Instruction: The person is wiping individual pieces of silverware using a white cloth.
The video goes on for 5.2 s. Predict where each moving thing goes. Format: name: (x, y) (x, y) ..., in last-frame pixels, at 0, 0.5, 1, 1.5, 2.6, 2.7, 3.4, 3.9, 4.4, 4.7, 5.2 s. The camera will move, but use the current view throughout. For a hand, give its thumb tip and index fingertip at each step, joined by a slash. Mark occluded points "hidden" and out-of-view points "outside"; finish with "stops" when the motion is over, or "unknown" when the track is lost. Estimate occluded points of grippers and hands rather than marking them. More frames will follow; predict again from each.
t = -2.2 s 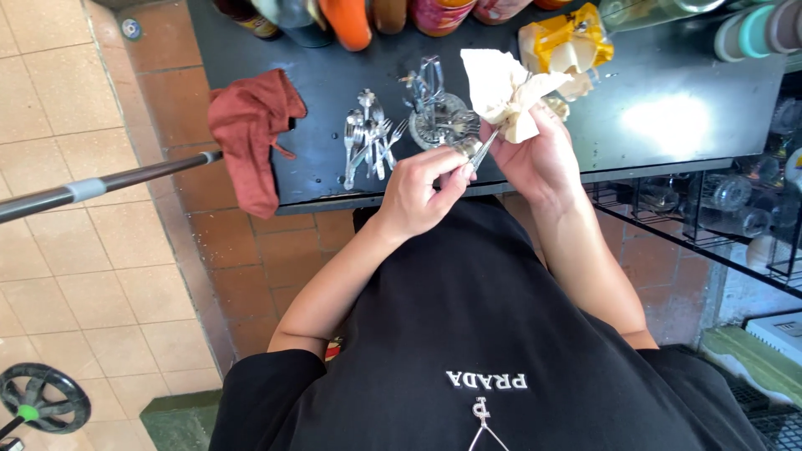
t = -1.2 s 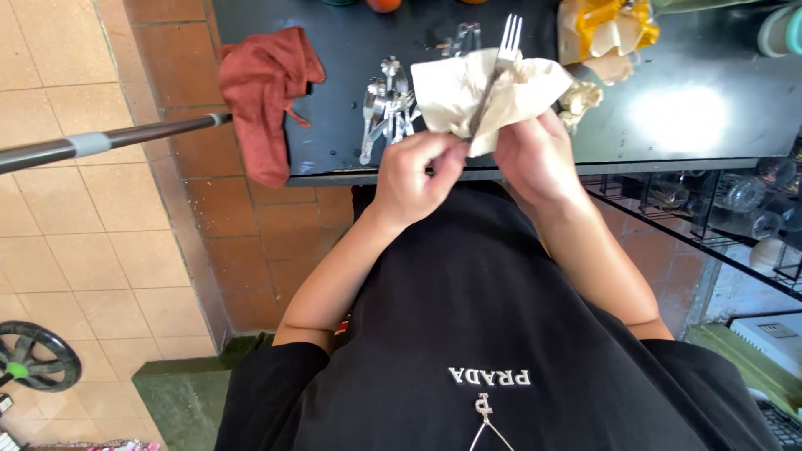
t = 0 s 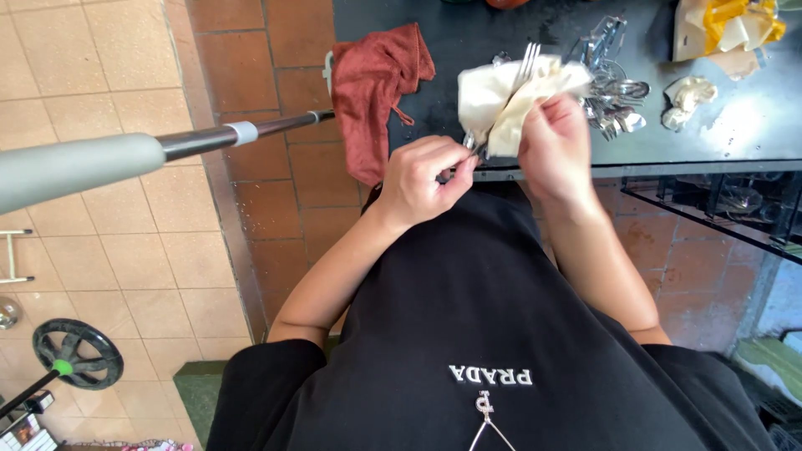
white wiping cloth: (514, 98) (675, 42) (609, 83) (744, 10) (558, 27) (563, 2) (478, 37) (561, 22) (598, 61) (685, 6) (607, 45)
plain silver fork: (506, 103) (580, 124) (656, 42) (653, 96) (534, 84) (514, 68) (448, 80) (488, 68) (622, 30) (644, 64) (609, 45)
left hand: (473, 161)/(467, 163) (538, 158)/(532, 158) (594, 136)/(587, 134) (609, 136)/(607, 140) (516, 117)/(511, 127) (490, 113)/(487, 122) (438, 98)/(432, 111) (476, 98)/(477, 114) (580, 110)/(573, 117) (616, 103)/(608, 114) (587, 103)/(586, 115)
right hand: (527, 97)/(513, 100) (695, 48)/(680, 25) (619, 83)/(604, 98) (761, 19)/outside (567, 30)/(553, 30) (566, 2)/outside (500, 32)/(485, 32) (576, 48)/(566, 44) (599, 50)/(576, 39) outside (663, 36)/(629, 16)

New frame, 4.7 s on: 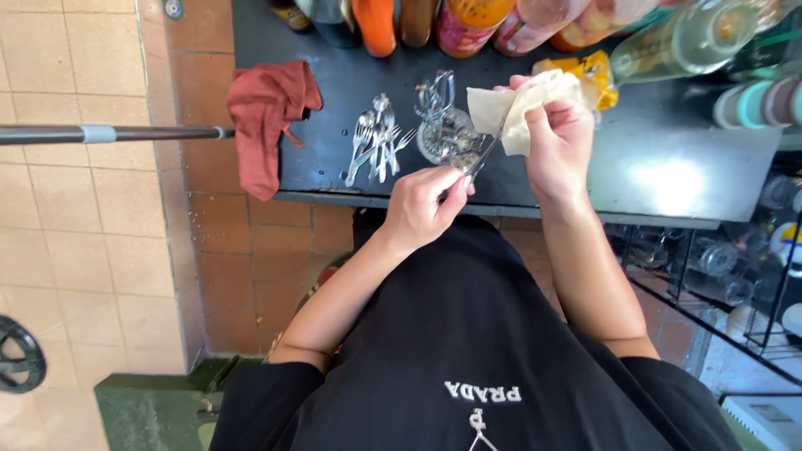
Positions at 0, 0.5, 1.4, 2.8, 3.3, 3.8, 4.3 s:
white wiping cloth: (526, 106) (473, 128) (388, 108) (449, 118) (481, 109) (496, 117) (481, 89)
plain silver fork: (486, 150) (453, 126) (187, 129) (370, 140) (443, 123) (528, 63) (423, 113)
left hand: (465, 180)/(463, 187) (446, 177)/(451, 186) (312, 172)/(311, 180) (397, 177)/(397, 183) (444, 165)/(443, 169) (475, 161)/(478, 163) (427, 168)/(428, 170)
right hand: (529, 99)/(518, 86) (513, 128)/(490, 107) (388, 99)/(391, 98) (440, 118)/(456, 100) (478, 106)/(470, 91) (487, 124)/(494, 96) (470, 94)/(486, 60)

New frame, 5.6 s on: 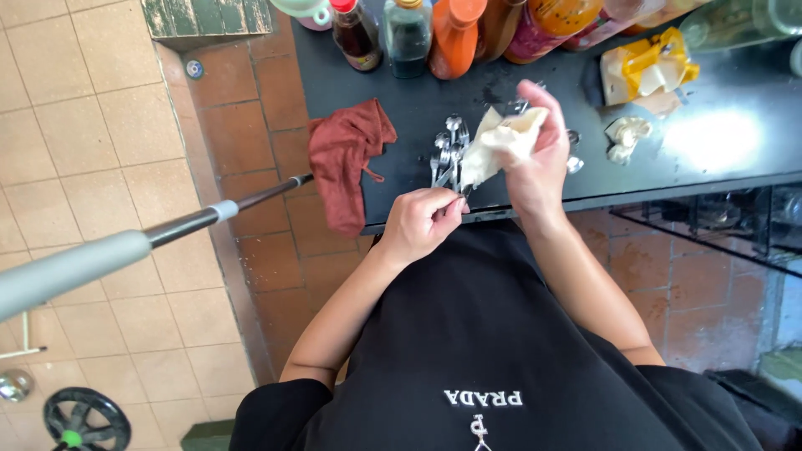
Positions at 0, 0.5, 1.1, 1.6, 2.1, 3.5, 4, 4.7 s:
white wiping cloth: (501, 140) (529, 134) (610, 77) (590, 104) (546, 148) (412, 197) (415, 206) (509, 190)
plain silver fork: (466, 190) (563, 181) (449, 160) (484, 159) stops
silver fork with patterned handle: hidden hidden hidden hidden (504, 141) (390, 178) (396, 187) (511, 167)
left hand: (461, 203)/(459, 207) (506, 188)/(507, 190) (418, 187)/(419, 194) (457, 155)/(446, 161) (496, 147)/(493, 133) (385, 172)/(380, 164) (390, 183)/(383, 179) (498, 164)/(491, 157)
right hand: (493, 139)/(526, 88) (527, 129)/(539, 82) (641, 62)/(624, 82) (612, 86)/(594, 94) (552, 145)/(551, 131) (422, 198)/(409, 198) (424, 205)/(413, 200) (520, 192)/(508, 180)

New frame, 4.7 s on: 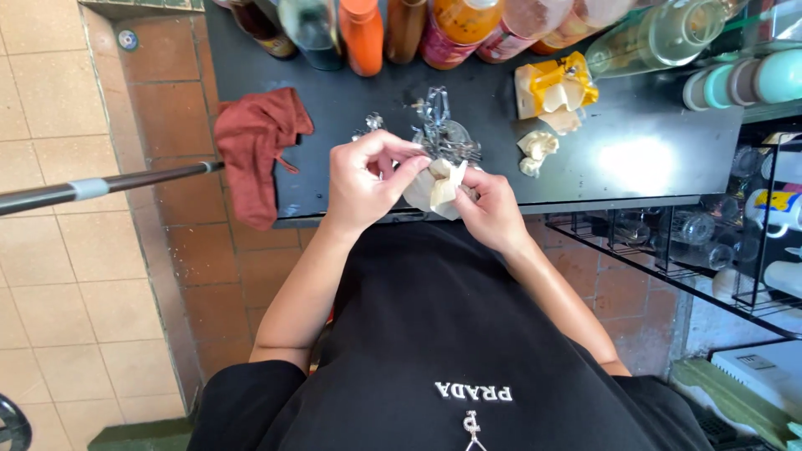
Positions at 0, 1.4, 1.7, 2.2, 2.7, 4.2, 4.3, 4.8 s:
white wiping cloth: (437, 187) (523, 141) (512, 132) (417, 159) (374, 148) (588, 119) (584, 118) (537, 137)
silver fork with patterned handle: (432, 159) (498, 182) (494, 181) (402, 153) (356, 184) (501, 148) (506, 141) (541, 152)
left hand: (420, 156)/(413, 149) (495, 196)/(490, 209) (489, 203)/(484, 216) (393, 192)/(405, 211) (355, 205)/(362, 221) (490, 182)/(495, 201) (498, 177)/(506, 197) (531, 182)/(528, 198)
right hand: (447, 189)/(437, 176) (528, 128)/(523, 128) (522, 126)/(516, 125) (430, 155)/(412, 147) (382, 145)/(376, 121) (605, 106)/(600, 87) (614, 104)/(592, 82) (543, 125)/(523, 129)

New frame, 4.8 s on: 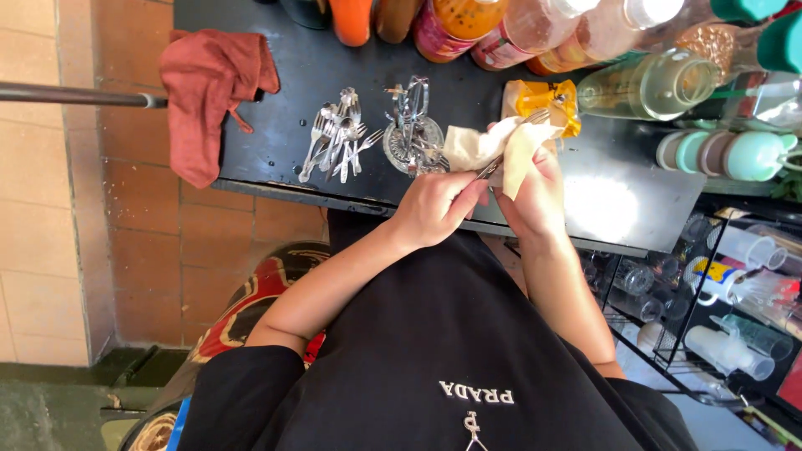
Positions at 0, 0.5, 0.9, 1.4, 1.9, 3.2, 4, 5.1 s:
white wiping cloth: (504, 145) (487, 134) (390, 143) (354, 99) (465, 103) (522, 155) (481, 115) (347, 108)
silver fork with patterned handle: (501, 158) (420, 172) (403, 123) (333, 125) (360, 130) (468, 160) (389, 166) (289, 148)
left hand: (483, 185)/(478, 201) (406, 185)/(409, 197) (377, 171)/(375, 187) (309, 151)/(310, 170) (335, 164)/(335, 184) (451, 193)/(454, 211) (370, 192)/(371, 211) (266, 168)/(270, 182)
right hand: (513, 135)/(494, 133) (499, 131)/(505, 115) (392, 164)/(382, 155) (365, 105)/(362, 88) (471, 119)/(471, 107) (550, 167)/(538, 145) (477, 131)/(489, 111) (351, 108)/(354, 90)

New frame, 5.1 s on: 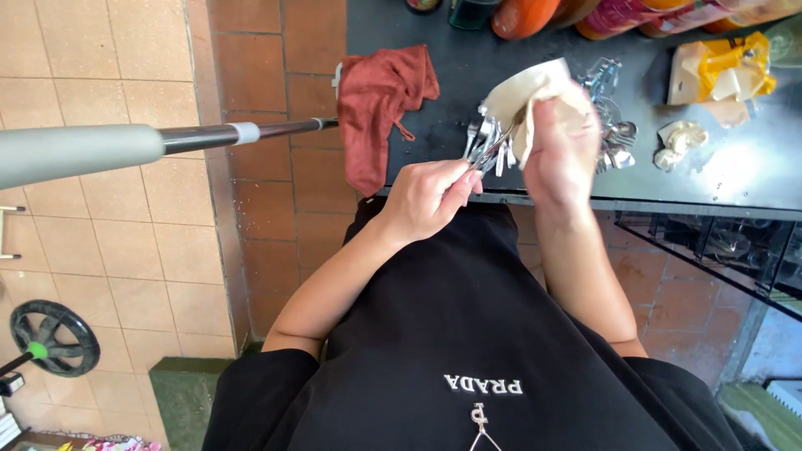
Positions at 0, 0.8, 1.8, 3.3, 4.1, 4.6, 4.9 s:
white wiping cloth: (533, 100) (621, 139) (733, 100) (482, 161) (516, 168) (697, 139) (715, 120)
silver fork with patterned handle: (493, 150) (639, 115) (487, 142) hidden hidden hidden hidden
left hand: (473, 173)/(469, 187) (601, 166)/(592, 180) (493, 159)/(491, 175) (460, 162)/(468, 143) (499, 142)/(504, 129) (583, 163)/(585, 140) (579, 153)/(591, 137)
right hand: (538, 100)/(541, 81) (619, 134)/(598, 122) (745, 93)/(735, 87) (477, 175)/(482, 161) (533, 199)/(546, 181) (724, 160)/(717, 135) (729, 128)/(729, 106)

